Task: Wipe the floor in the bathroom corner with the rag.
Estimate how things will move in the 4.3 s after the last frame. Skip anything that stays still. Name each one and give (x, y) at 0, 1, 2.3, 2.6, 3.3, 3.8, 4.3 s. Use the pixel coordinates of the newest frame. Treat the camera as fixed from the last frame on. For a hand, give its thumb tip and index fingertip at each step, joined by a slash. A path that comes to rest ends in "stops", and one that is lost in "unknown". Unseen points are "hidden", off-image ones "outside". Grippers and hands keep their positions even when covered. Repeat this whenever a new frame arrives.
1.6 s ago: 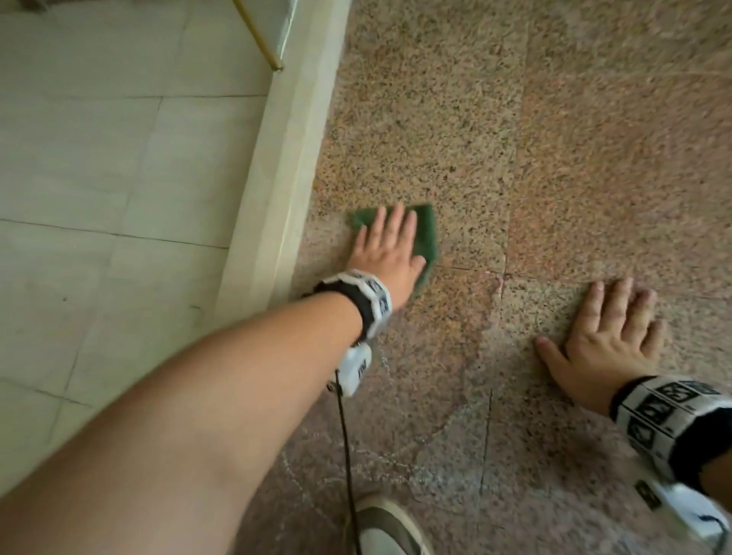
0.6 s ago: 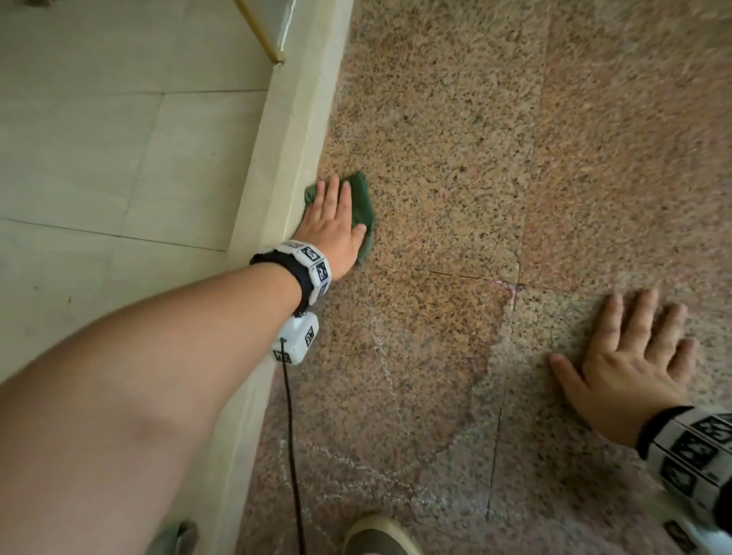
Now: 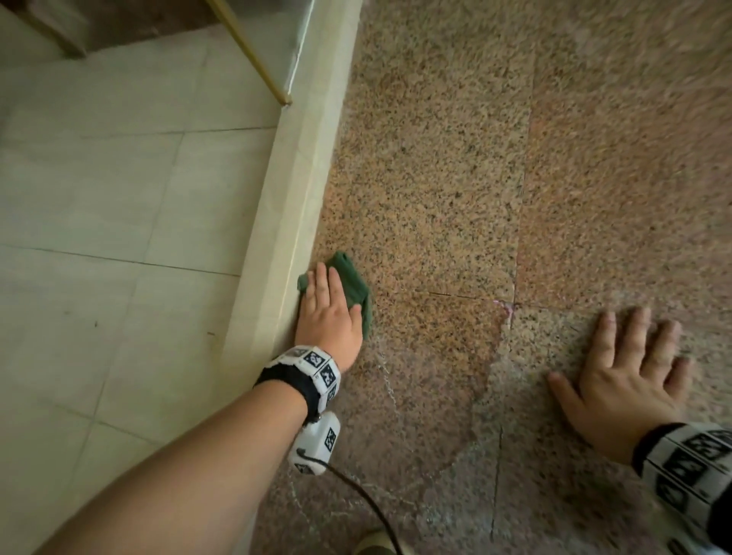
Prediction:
green rag: (341, 293) (514, 358) (490, 404) (360, 336) (337, 355) (372, 312) (318, 403)
left hand: (355, 301)/(328, 267) (506, 380)/(522, 327) (494, 439)/(502, 380) (385, 364)/(361, 315) (369, 379)/(341, 333) (391, 334)/(377, 285) (338, 430)/(316, 378)
right hand: (546, 367)/(612, 315) (571, 408)/(613, 314) (547, 425)/(610, 314) (546, 426)/(611, 313) (543, 433)/(605, 316) stops

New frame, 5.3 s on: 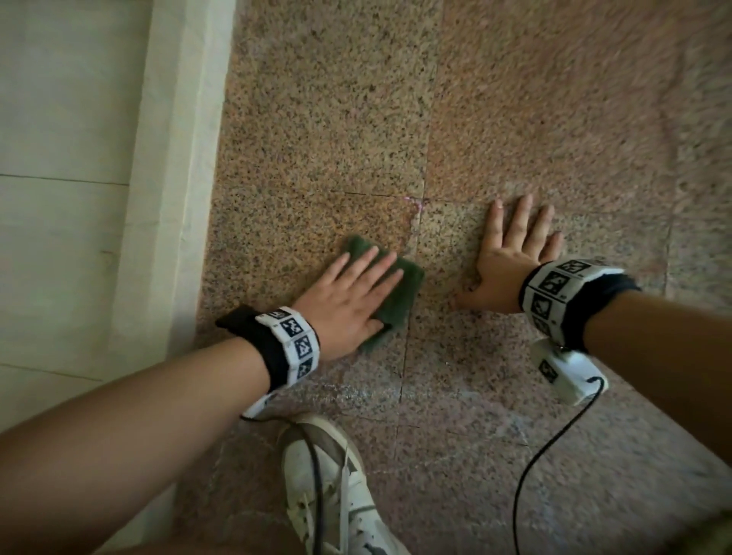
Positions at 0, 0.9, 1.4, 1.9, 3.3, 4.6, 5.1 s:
green rag: (381, 286) (378, 330) (377, 328) (388, 342) (336, 365) (232, 337) (224, 433)
left hand: (384, 318)/(394, 267) (409, 369)/(396, 311) (413, 365)/(400, 310) (422, 381)/(412, 324) (357, 400)/(350, 348) (260, 352)/(227, 308) (248, 467)/(237, 408)
right hand: (444, 304)/(499, 202) (456, 327)/(489, 233) (453, 329)/(488, 239) (485, 362)/(524, 289) (416, 405)/(464, 320) (411, 414)/(462, 322) (411, 415)/(461, 324)

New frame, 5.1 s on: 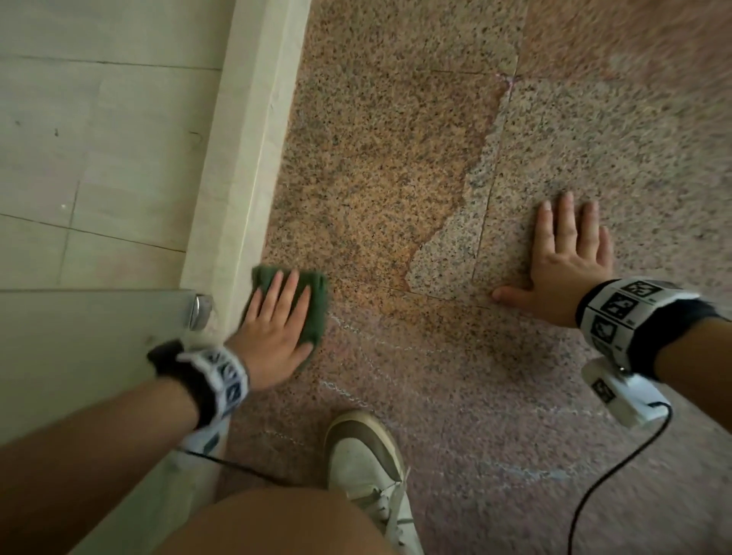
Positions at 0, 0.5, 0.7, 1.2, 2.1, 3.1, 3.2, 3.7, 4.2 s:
green rag: (292, 306) (383, 323) (486, 370) (340, 315) (417, 276) (619, 283) (664, 289) (529, 322) (586, 323)
left hand: (312, 339)/(303, 287) (400, 377)/(409, 319) (468, 416)/(507, 373) (359, 365)/(370, 305) (454, 325)/(446, 262) (472, 363)/(477, 251) stops
right hand: (483, 293)/(547, 202) (484, 297)/(545, 203) (489, 292)/(546, 202) (487, 293)/(545, 203) (494, 283)/(545, 203) (599, 306)/(654, 259) (641, 315)/(707, 273) (516, 337)/(556, 282) (547, 315)/(595, 265)

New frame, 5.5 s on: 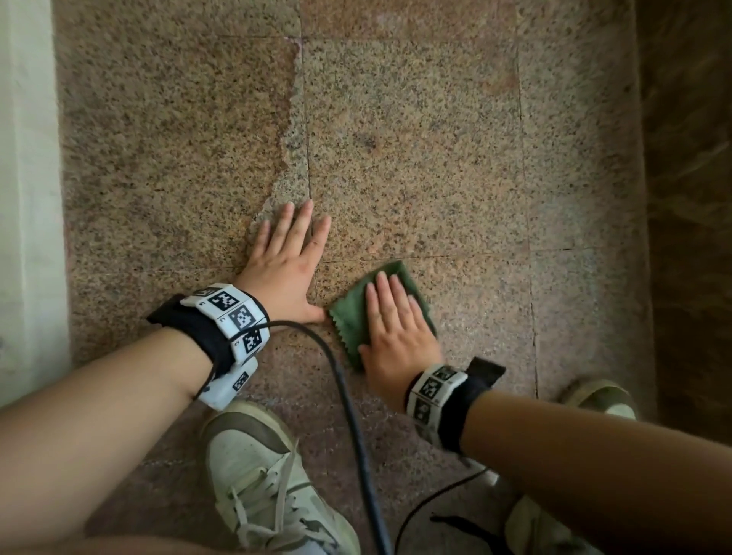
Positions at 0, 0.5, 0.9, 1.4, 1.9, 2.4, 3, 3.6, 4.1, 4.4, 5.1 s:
green rag: (375, 311) (506, 292) (412, 322) (512, 262) (575, 279) (532, 179) (554, 321) (576, 134) (598, 323) (601, 311) (489, 278)
left hand: (333, 319)/(322, 214) (337, 319)/(325, 216) (350, 322)/(336, 225) (411, 299)/(419, 201) (436, 313)/(450, 201) (434, 310)/(446, 205) (435, 311)/(445, 204) (438, 310)/(451, 203) (439, 311)/(446, 206) (438, 312)/(445, 206) (430, 309)/(446, 206)
right hand: (362, 340)/(378, 280) (478, 303)/(529, 282) (400, 350)/(417, 296) (484, 276)/(531, 243) (557, 277)/(611, 266) (519, 184)/(557, 148) (528, 327)/(575, 295) (574, 142)/(606, 104) (584, 338)/(627, 306) (579, 315)/(628, 291) (457, 295)/(506, 254)

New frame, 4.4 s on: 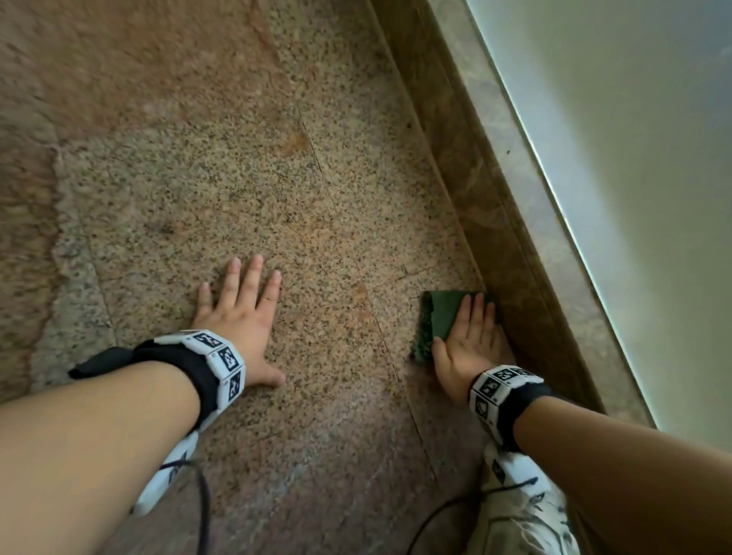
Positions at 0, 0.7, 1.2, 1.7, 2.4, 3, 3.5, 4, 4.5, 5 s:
green rag: (452, 325) (331, 330) (370, 355) (420, 321) (408, 280) (322, 330) (326, 327) (336, 311) (318, 358) (400, 273)
left hand: (290, 382)/(269, 270) (283, 380)/(271, 270) (287, 381)/(270, 267) (285, 380)/(272, 269) (284, 383)/(272, 271) (279, 378)/(272, 269) (278, 375)/(273, 269) (280, 377)/(272, 268) (276, 374)/(272, 269) (280, 381)/(272, 271)
right hand: (434, 335)/(469, 298) (303, 358)/(343, 300) (355, 363)/(388, 319) (391, 331)/(443, 306) (376, 297)/(419, 262) (293, 357)/(325, 301) (294, 363)/(326, 318) (321, 326)/(347, 274) (312, 412)/(324, 355) (383, 287)/(410, 248)

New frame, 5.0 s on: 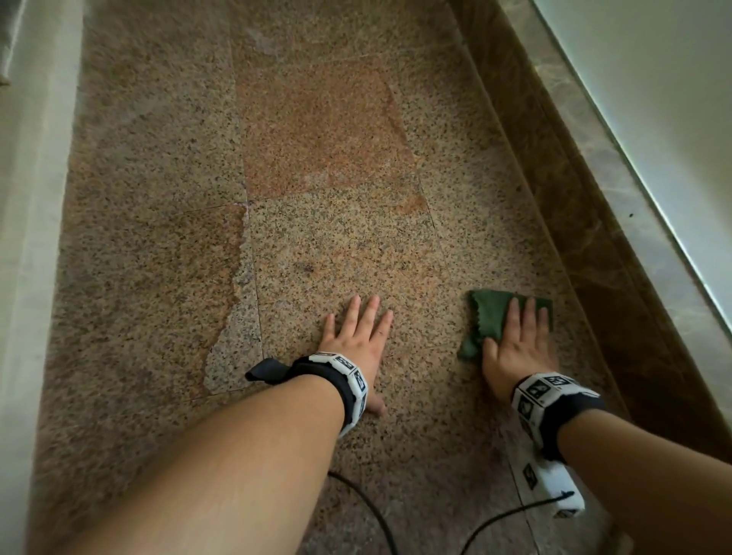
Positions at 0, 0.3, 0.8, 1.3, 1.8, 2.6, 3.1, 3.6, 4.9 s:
green rag: (504, 325) (425, 372) (493, 346) (494, 347) (457, 383) (417, 389) (299, 467) (286, 459) (106, 441)
left hand: (384, 412)/(385, 309) (382, 408)/(385, 309) (386, 412)/(384, 309) (386, 413)/(385, 311) (386, 412)/(385, 309) (337, 457)/(322, 359) (256, 475)/(273, 379) (287, 484)/(292, 419) (122, 443)/(81, 406)
right hand: (487, 337)/(516, 301) (401, 404)/(427, 352) (477, 365)/(504, 319) (479, 341)/(510, 313) (451, 391)/(473, 345) (399, 409)/(412, 356) (279, 506)/(274, 440) (332, 439)/(338, 381) (321, 449)/(346, 389)

